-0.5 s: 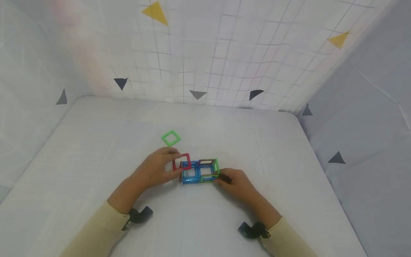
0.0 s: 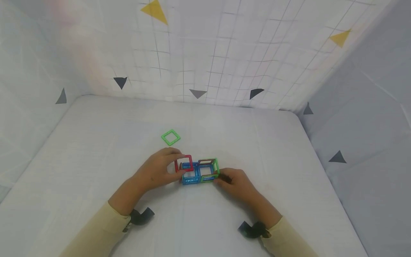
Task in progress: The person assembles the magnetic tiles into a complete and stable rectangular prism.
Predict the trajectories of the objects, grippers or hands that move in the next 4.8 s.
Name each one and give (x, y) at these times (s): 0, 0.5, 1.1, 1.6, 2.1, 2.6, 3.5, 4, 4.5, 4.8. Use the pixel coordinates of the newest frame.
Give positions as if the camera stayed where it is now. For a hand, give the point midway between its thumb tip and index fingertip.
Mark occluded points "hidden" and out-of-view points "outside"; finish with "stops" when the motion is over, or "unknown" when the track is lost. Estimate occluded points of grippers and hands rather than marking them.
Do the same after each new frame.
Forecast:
left hand: (189, 166) (190, 164) (190, 165) (192, 169) (193, 169) (195, 170) (185, 157) (176, 150) (172, 145) (172, 143)

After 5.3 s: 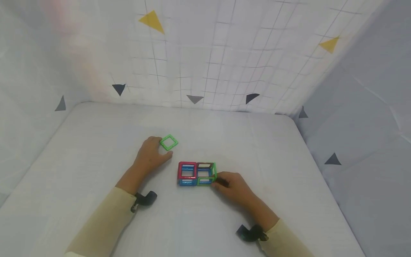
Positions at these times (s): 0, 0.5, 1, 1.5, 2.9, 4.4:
green square magnetic tile: (169, 143) (169, 143) (171, 142) (171, 143) (193, 148) (205, 165)
left hand: (170, 146) (171, 145) (172, 144) (173, 144) (195, 149) (209, 166)

